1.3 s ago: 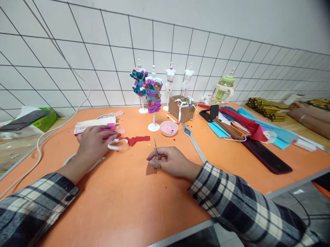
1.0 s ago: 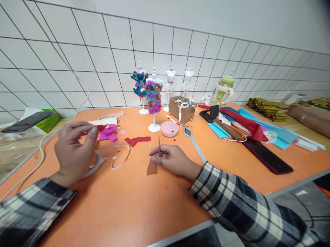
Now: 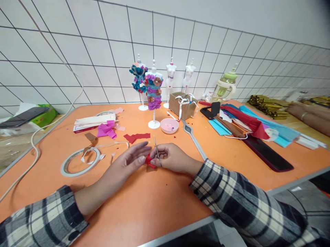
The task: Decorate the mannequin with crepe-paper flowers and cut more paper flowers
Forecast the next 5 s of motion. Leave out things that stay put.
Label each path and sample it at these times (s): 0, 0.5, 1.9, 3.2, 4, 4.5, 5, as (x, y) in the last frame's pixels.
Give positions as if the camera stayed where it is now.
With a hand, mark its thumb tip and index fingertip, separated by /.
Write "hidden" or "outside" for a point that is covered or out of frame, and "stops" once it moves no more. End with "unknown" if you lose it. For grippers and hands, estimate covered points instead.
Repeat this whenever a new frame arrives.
small metal scissors: (157, 152) (161, 157) (156, 164) (155, 178) (154, 180) stops
small red crepe-paper piece: (149, 161) (152, 164) (144, 149) (142, 163) (142, 170) (142, 174) (142, 175)
left hand: (145, 155)/(148, 146) (146, 159)/(146, 150) (143, 158)/(147, 150) (148, 169)/(145, 169) (149, 178)/(141, 178) (149, 182)/(141, 182) (150, 184)/(142, 183)
right hand: (148, 166)/(152, 160) (153, 170)/(153, 164) (148, 182)/(153, 181) (150, 201)/(145, 196) (152, 208)/(148, 199) (154, 209)/(149, 201) (154, 209)/(150, 202)

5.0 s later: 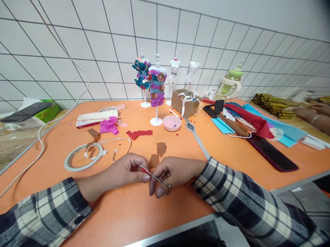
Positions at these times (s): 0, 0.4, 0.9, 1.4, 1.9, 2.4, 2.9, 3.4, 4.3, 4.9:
small metal scissors: (155, 178) (155, 178) (155, 178) (156, 179) (157, 178) (160, 175) (158, 173) (157, 170) (170, 136) (167, 141)
small red crepe-paper piece: (144, 171) (145, 172) (147, 172) (147, 174) (149, 177) (148, 175) (149, 174) (149, 174) (154, 148) (153, 151)
left hand: (152, 180)/(144, 179) (153, 182)/(145, 180) (154, 182)/(144, 180) (154, 183)/(145, 181) (155, 185)/(145, 183) (143, 182)/(150, 180) (152, 170)/(147, 179) (152, 170)/(148, 178) (154, 156)/(150, 163) (150, 156)/(144, 149)
right hand: (157, 205)/(152, 197) (155, 203)/(151, 197) (154, 201)/(153, 197) (155, 202)/(154, 197) (155, 197)/(155, 201) (156, 189)/(154, 194) (157, 190)/(152, 197) (154, 192)/(154, 186) (156, 148)/(163, 143) (164, 148)/(162, 145)

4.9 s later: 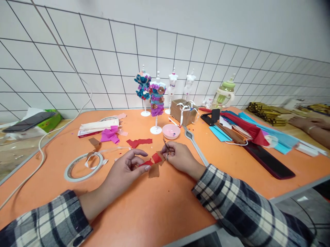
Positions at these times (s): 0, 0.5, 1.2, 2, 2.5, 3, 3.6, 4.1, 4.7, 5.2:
small metal scissors: (167, 149) (162, 160) (170, 145) (167, 147) (166, 148) (166, 152) (159, 174) (160, 177) (158, 174) (159, 182)
small red crepe-paper piece: (133, 143) (133, 143) (133, 144) (127, 146) (128, 141) (153, 158) (147, 153) (151, 159) (147, 163) (147, 171)
left hand: (150, 165)/(145, 157) (152, 168)/(147, 160) (130, 147)/(132, 140) (129, 148)/(120, 154) (130, 146)/(127, 153) (154, 165)/(148, 178) (147, 161)/(146, 155) (152, 168)/(152, 162) (151, 167)/(151, 147) (154, 175)/(146, 183)
right hand: (164, 156)/(162, 154) (152, 167)/(154, 163) (165, 152)/(165, 150) (163, 153)/(161, 151) (160, 155)/(158, 151) (154, 160)/(153, 153) (153, 192)/(149, 192) (153, 199)/(150, 191) (154, 198)/(148, 193) (158, 205)/(147, 205)

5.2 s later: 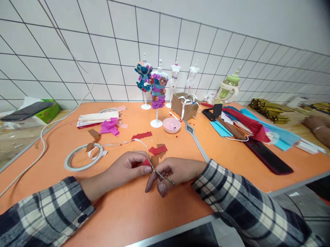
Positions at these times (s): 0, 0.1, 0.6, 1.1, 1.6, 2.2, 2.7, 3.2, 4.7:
left hand: (154, 167)/(146, 175) (154, 167)/(144, 176) (154, 164)/(149, 168) (151, 164)/(150, 168) (152, 166)/(146, 168) (153, 168)/(145, 174) (151, 169)/(145, 175) (152, 171)/(145, 175) (143, 161)/(148, 168)
right hand: (157, 196)/(147, 195) (158, 195)/(147, 195) (159, 190)/(146, 193) (158, 195)/(146, 194) (159, 205)/(148, 196) (157, 203)/(150, 194) (157, 201)/(150, 194) (156, 200)/(150, 193) (152, 194)/(150, 190)

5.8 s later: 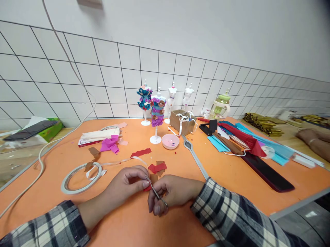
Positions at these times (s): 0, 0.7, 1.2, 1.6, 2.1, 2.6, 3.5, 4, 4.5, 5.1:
small metal scissors: (156, 193) (158, 189) (161, 169) (167, 158) (167, 157) (167, 155) (169, 160) (170, 157) (159, 188) (161, 195)
small red crepe-paper piece: (147, 187) (147, 186) (148, 183) (157, 171) stops
red crepe-paper strip: (141, 152) (141, 152) (141, 152) (144, 152) (134, 158) (135, 159) (150, 173) (151, 174) (146, 168) (151, 179)
left hand: (151, 183)/(145, 189) (152, 180)/(148, 186) (150, 176)/(151, 180) (138, 157)/(141, 153) (132, 158)/(131, 153) (133, 161)/(132, 161) (150, 178)/(149, 171) (150, 173)/(146, 183) (147, 173)/(150, 166) (150, 184)/(153, 179)
right hand: (152, 222)/(150, 212) (151, 210)/(153, 204) (148, 183)/(154, 178) (162, 166)/(161, 164) (166, 164)/(162, 158) (166, 164)/(162, 159) (155, 171)/(167, 162) (158, 165)/(163, 160) (150, 211)/(155, 203) (153, 223)/(160, 213)

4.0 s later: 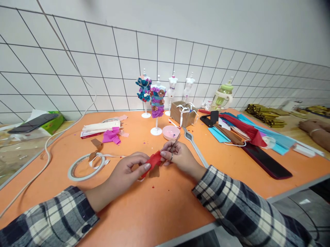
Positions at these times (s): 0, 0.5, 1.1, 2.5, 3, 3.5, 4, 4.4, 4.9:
small metal scissors: (170, 147) (160, 175) (162, 182) (160, 191) stops
red crepe-paper strip: (152, 163) (147, 158) (152, 167) (149, 178) (149, 182) stops
left hand: (151, 162)/(147, 171) (148, 162)/(151, 156) (151, 172)/(154, 168) (154, 186)/(148, 187) (155, 192)/(149, 193) stops
right hand: (158, 154)/(164, 150) (152, 196)/(157, 189) (154, 206)/(161, 198) (158, 217)/(157, 213) (158, 221)/(157, 217) (156, 222)/(156, 218) (155, 220)/(156, 218) (151, 220)/(156, 216) (152, 217)/(156, 217)

